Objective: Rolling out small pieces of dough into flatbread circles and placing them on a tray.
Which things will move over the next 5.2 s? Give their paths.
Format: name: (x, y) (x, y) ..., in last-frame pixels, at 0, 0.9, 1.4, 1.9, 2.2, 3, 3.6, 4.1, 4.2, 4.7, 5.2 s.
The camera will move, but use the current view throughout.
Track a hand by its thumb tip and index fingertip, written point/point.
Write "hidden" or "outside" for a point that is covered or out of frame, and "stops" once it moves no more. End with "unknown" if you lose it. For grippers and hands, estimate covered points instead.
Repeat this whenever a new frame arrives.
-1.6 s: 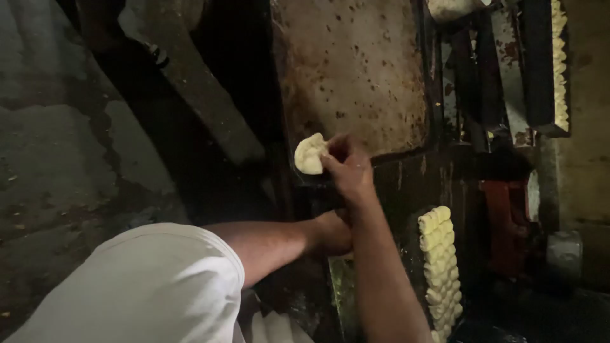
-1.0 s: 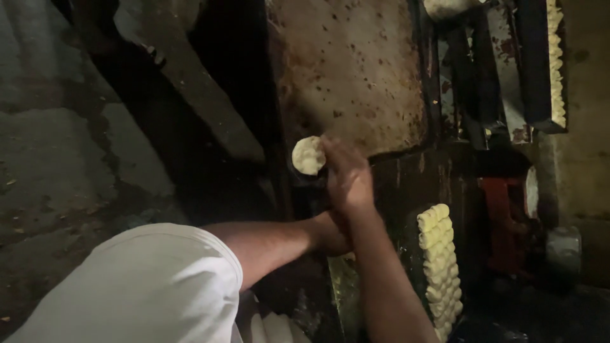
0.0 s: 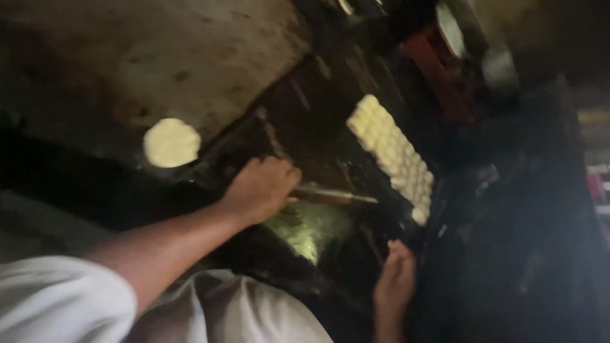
wooden rolling pin: (315, 193) (313, 183) (312, 179) (350, 227) (336, 240) (312, 208) (299, 201) (300, 203) (300, 204) (302, 206) (299, 195)
piece of dough: hidden (395, 251) (331, 246) (364, 235) (364, 235) (287, 140) (200, 119) stops
left hand: (293, 203)/(296, 175) (287, 192)/(288, 164) (290, 189)/(292, 160) (345, 223)/(345, 197) (320, 236)/(336, 212) (286, 209)/(297, 182) (288, 195)/(298, 183) (286, 197)/(292, 192) (288, 195)/(292, 186) (273, 210)/(286, 177) (273, 201)/(280, 174)
right hand: (393, 255)/(392, 244) (381, 255)/(389, 237) (319, 262)/(323, 240) (396, 244)/(397, 238) (388, 258)/(384, 252) (320, 125)/(317, 120) (239, 90)/(229, 81) (218, 84)/(207, 69) (228, 109)/(208, 88) (347, 156)/(349, 147) (378, 149)/(381, 138)

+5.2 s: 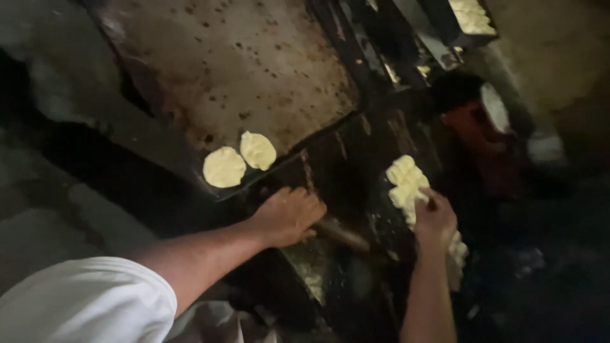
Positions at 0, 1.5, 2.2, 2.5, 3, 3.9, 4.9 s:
wooden rolling pin: (335, 232) (354, 297) (322, 269) (332, 255) (323, 253) (334, 228) (347, 306)
piece of dough: (417, 196) (373, 287) (360, 233) (304, 120) (280, 136) stops
left hand: (310, 232)/(321, 208) (326, 283)/(360, 267) (295, 260)/(316, 235) (312, 235)/(330, 225) (296, 241)/(312, 229) (307, 229)/(314, 204) (320, 295)/(347, 281)
right hand: (416, 201)/(420, 191) (397, 332)/(393, 323) (379, 227)/(383, 213) (305, 139)/(309, 128) (344, 167)/(341, 159) (367, 305)/(384, 282) (387, 334)/(387, 324)

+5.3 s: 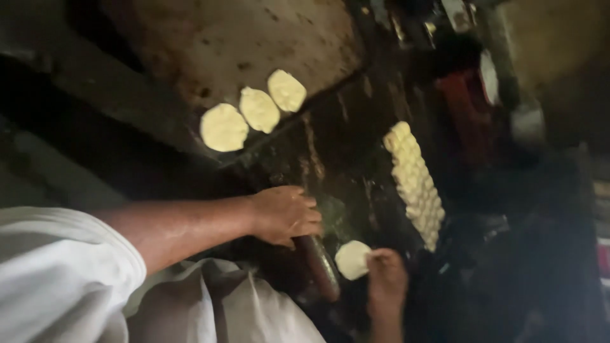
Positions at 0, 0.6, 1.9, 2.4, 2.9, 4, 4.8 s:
wooden rolling pin: (316, 262) (324, 228) (321, 221) (325, 193) (337, 260) (301, 268) (304, 234)
piece of dough: (354, 260) (311, 82) (299, 81) stops
piece of dough: hidden hidden (399, 177) (336, 273) (336, 273) (336, 260) (316, 61)
left hand: (291, 251)/(315, 232) (304, 205)/(313, 201) (294, 214)/(310, 185) (297, 198)/(303, 171) (312, 254)/(329, 231) (273, 258)/(299, 236) (284, 195)/(290, 191)
right hand: (369, 257)/(374, 253) (325, 102)/(321, 94) (400, 180)/(403, 173) (341, 279)/(358, 252) (385, 304)/(383, 295) (355, 256)/(361, 247) (328, 74)/(325, 68)

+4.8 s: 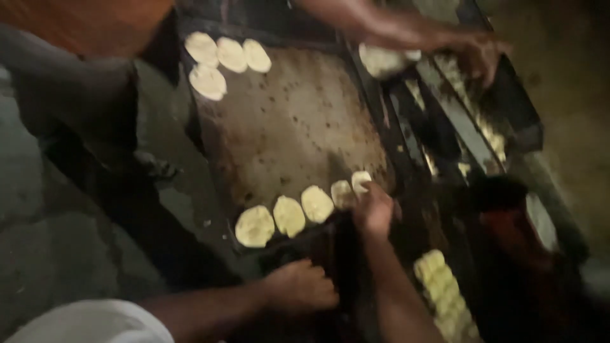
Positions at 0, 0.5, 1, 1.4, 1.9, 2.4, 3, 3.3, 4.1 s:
wooden rolling pin: outside (338, 331) (349, 327) (358, 306) (355, 311) outside outside outside (354, 336)
piece of dough: hidden hidden (445, 311) outside outside outside outside outside (375, 185)
left hand: (319, 304)/(326, 302) (321, 326)/(338, 303) (319, 325)/(339, 291) (329, 309)/(339, 279) (326, 312)/(337, 285) outside outside outside/(343, 337) (325, 332)/(347, 302)
right hand: (372, 192)/(369, 186) (381, 211)/(379, 205) (443, 322)/(452, 307) outside outside outside outside outside (465, 250)/(453, 246)

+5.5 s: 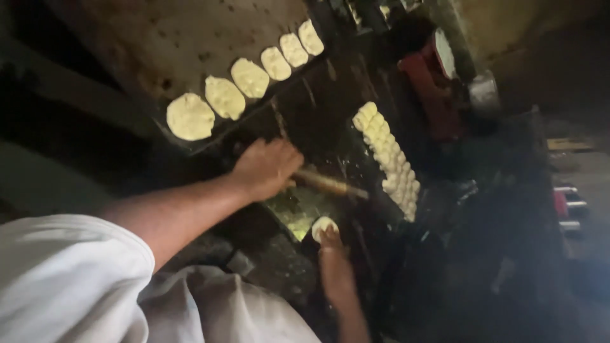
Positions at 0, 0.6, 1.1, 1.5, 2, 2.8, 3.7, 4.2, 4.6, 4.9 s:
wooden rolling pin: (316, 180) (329, 245) (300, 253) (316, 204) hidden hidden (311, 183) (306, 164) (315, 193) (337, 227)
piece of dough: (324, 230) (338, 226) (331, 229) (279, 139) (150, 87) stops
piece of dough: hidden hidden hidden hidden hidden hidden (400, 194) (324, 230) stops
left hand: (294, 190)/(296, 164) (307, 234)/(329, 215) (277, 242)/(296, 227) (287, 203)/(300, 177) (289, 178)/(289, 165) (282, 187)/(288, 174) (285, 187)/(294, 157) (283, 174)/(287, 147) (291, 196)/(298, 168) (333, 215)/(329, 192)
right hand: (330, 253)/(337, 235) (366, 267)/(364, 260) (344, 229)/(350, 228) (305, 129)/(303, 123) (185, 73)/(177, 62) (252, 69)/(234, 59) (395, 199)/(410, 190) (335, 230)/(350, 214) (357, 251)/(351, 242) (373, 244)/(367, 244)

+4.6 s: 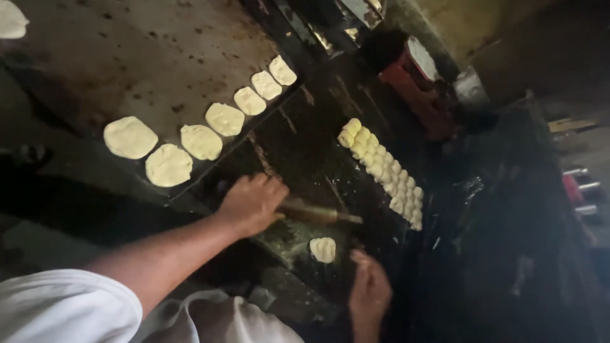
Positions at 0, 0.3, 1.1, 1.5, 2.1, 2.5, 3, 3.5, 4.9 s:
wooden rolling pin: (305, 212) (336, 242) (291, 276) (298, 244) hidden hidden hidden (294, 233) (288, 191)
piece of dough: (323, 250) (323, 250) (325, 245) (286, 203) (145, 118) stops
left hand: (281, 220)/(284, 190) (326, 231)/(320, 208) (260, 267)/(283, 245) (264, 247)/(276, 218) (268, 230)/(286, 210) (272, 232)/(287, 212) (279, 227)/(290, 211) (263, 236)/(276, 210) (262, 205)/(261, 179)
right hand: (360, 263)/(353, 255) (378, 253)/(373, 253) (330, 249)/(336, 244) (314, 202)/(310, 186) (180, 111)/(160, 101) (171, 152)/(154, 121) (164, 128)/(147, 105) (315, 165)/(308, 162) (296, 281)/(302, 254)

